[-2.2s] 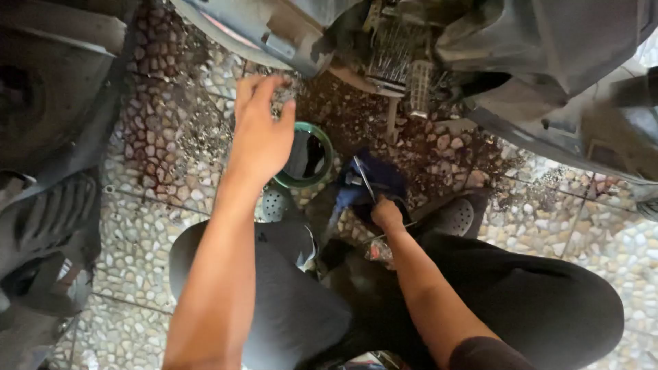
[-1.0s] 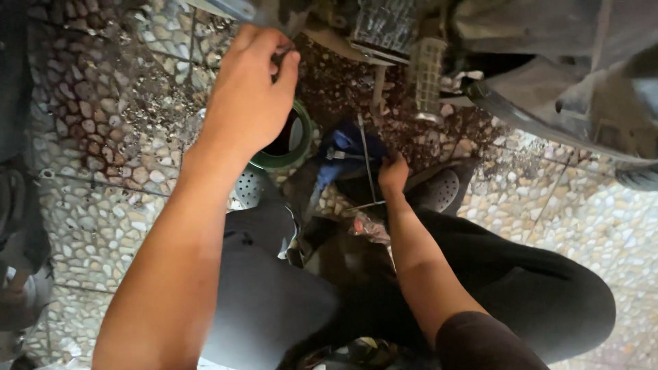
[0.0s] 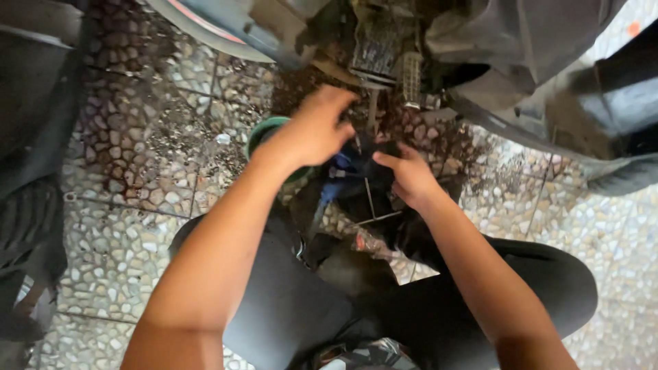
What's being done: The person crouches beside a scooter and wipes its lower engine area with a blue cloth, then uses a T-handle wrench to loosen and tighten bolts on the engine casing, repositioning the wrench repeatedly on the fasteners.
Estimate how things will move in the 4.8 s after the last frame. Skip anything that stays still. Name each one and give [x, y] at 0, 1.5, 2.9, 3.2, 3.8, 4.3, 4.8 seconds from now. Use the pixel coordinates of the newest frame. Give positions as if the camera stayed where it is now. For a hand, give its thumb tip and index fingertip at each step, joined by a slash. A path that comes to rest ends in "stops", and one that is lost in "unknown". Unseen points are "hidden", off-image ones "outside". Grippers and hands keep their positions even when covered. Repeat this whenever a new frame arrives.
black rag: [376, 159] [346, 66] [331, 49] [380, 138] [324, 65] [308, 46] [317, 46]
left hand: [349, 127]/[351, 96] [305, 45]/[307, 44] [334, 66]/[321, 70] [372, 137]/[370, 125] [304, 74]/[290, 35] [290, 66]/[283, 59] [263, 44]/[263, 45]
right hand: [377, 155]/[378, 143] [376, 108]/[378, 102] [386, 162]/[381, 154] [378, 137]/[363, 141] [355, 66]/[363, 62] [348, 46]/[352, 52] [341, 47]/[350, 38]

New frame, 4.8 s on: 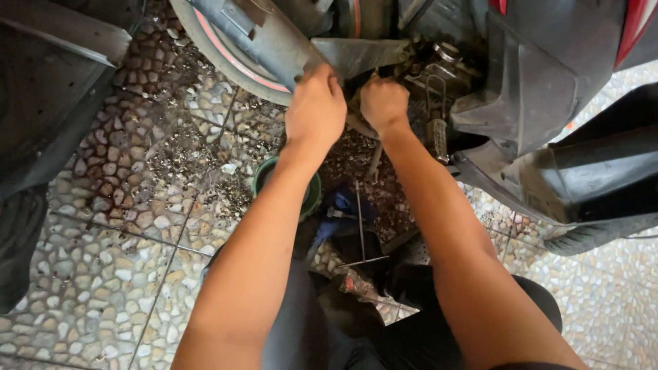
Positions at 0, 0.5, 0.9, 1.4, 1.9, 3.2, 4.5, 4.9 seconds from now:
black rag: [356, 87] [367, 85] [371, 87] [378, 121] [376, 84] [382, 69] [355, 62] [379, 67]
left hand: [334, 79]/[331, 81] [330, 72]/[326, 72] [330, 71]/[326, 72] [375, 118]/[387, 93] [384, 93]/[384, 82] [383, 80]/[377, 66] [349, 69]/[343, 63] [374, 86]/[368, 75]
right hand: [372, 91]/[380, 85] [378, 104]/[379, 79] [388, 105]/[382, 81] [393, 137]/[392, 116] [411, 217]/[407, 193] [425, 259]/[411, 225] stops

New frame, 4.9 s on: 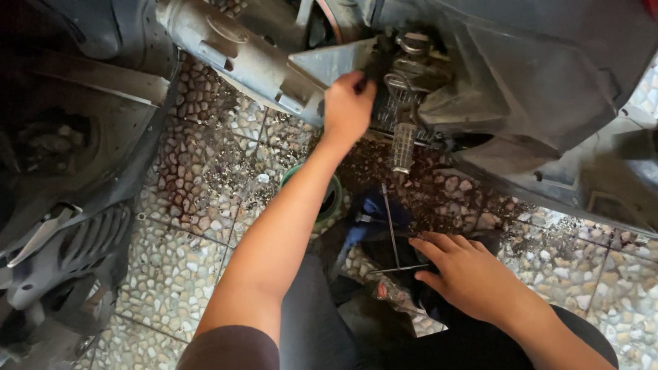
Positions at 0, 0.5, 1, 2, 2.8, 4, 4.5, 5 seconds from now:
blue cloth: [372, 216] [372, 216] [372, 216] [372, 216] [372, 216] [412, 213] [429, 228] [393, 220]
black rag: [376, 64] [358, 113] [409, 186] [407, 134] hidden hidden hidden hidden
left hand: [373, 85]/[367, 74] [366, 114]/[346, 95] [402, 192]/[407, 176] [313, 106]/[308, 86] [330, 127]/[327, 116] [344, 135]/[340, 120] [357, 143]/[351, 130] [405, 209]/[409, 193]
right hand: [419, 277]/[409, 238] [420, 259]/[414, 225] [403, 200]/[408, 181] [416, 156]/[399, 134] [391, 222]/[396, 217] [445, 216]/[450, 212] [451, 216]/[462, 214] [410, 212]/[417, 184]

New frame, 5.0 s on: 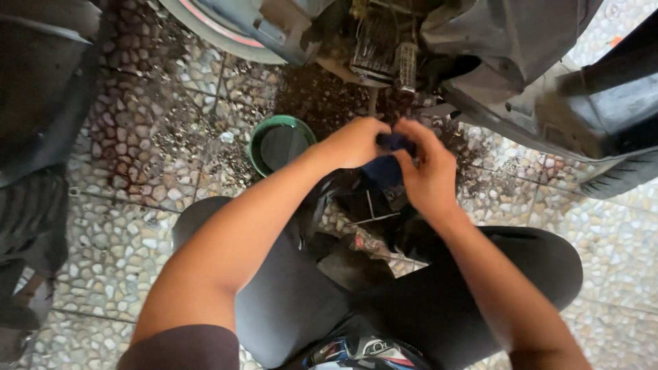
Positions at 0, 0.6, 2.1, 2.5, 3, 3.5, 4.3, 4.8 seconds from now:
blue cloth: [387, 159] [380, 99] outside outside [413, 7] [350, 42] [353, 21] [346, 35]
left hand: [390, 153]/[392, 138] [347, 117]/[354, 98] [326, 97]/[314, 83] [328, 101]/[315, 87] [330, 95]/[316, 83] [339, 41]/[335, 22] outside outside
right hand: [400, 152]/[407, 122] [377, 115]/[380, 110] [384, 35]/[422, 28] [334, 63]/[361, 20] [363, 55]/[406, 32] [333, 107]/[345, 62] [455, 195]/[453, 151] [415, 121]/[417, 100]

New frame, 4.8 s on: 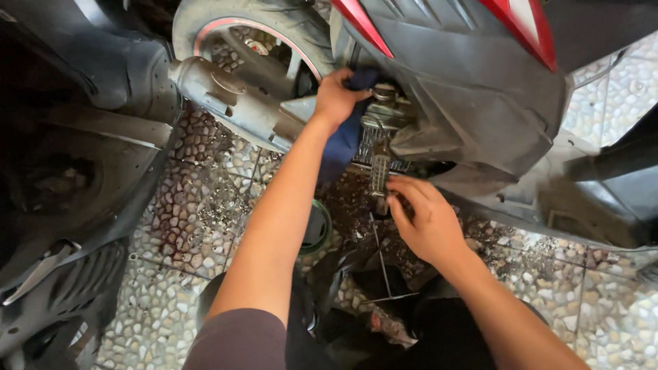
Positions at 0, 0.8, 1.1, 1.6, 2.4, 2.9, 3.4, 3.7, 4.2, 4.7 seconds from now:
blue cloth: [344, 128] [360, 117] [349, 133] [350, 133] [340, 112] [349, 134] [352, 141] [349, 136] [378, 130] [378, 124]
left hand: [369, 94]/[358, 81] [361, 119]/[370, 93] [366, 97]/[363, 89] [372, 109]/[366, 97] [324, 69]/[328, 63] [355, 110]/[359, 98] [362, 120]/[361, 96] [357, 114]/[350, 95] [399, 134]/[402, 112] [389, 137]/[375, 119]
right hand: [388, 203]/[390, 185] [357, 183]/[361, 171] [357, 186]/[359, 176] [359, 184]/[362, 177] [360, 182]/[361, 175] [362, 183]/[364, 175] [364, 182]/[367, 174] [363, 182]/[367, 176] [365, 187]/[370, 182] [365, 192]/[368, 181]

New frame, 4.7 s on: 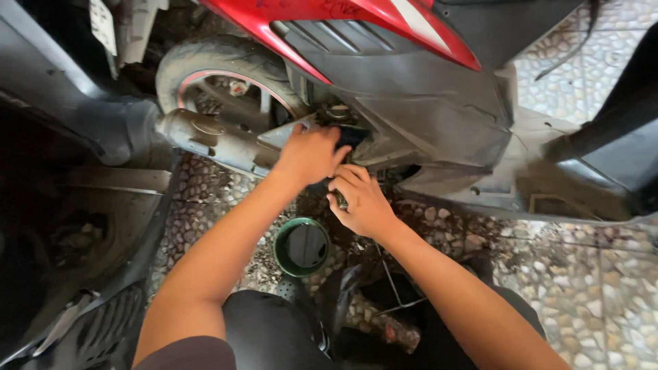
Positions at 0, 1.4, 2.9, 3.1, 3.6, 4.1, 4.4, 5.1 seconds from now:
blue cloth: [347, 142] [317, 198] stops
rusty spanner: hidden hidden hidden hidden hidden [369, 252] [368, 222] [341, 208]
left hand: [347, 149]/[334, 137] [274, 172]/[276, 168] [287, 175]/[288, 170] [284, 173]/[287, 169] [288, 171]/[291, 167] [280, 172]/[282, 169] [281, 166]/[282, 162] [319, 194]/[329, 190]
right hand: [333, 201]/[333, 190] [396, 244]/[402, 240] [364, 252]/[368, 245] [362, 244]/[362, 239] [362, 248]/[363, 241] [369, 258]/[376, 252] [375, 231]/[378, 224] [348, 242]/[349, 239]

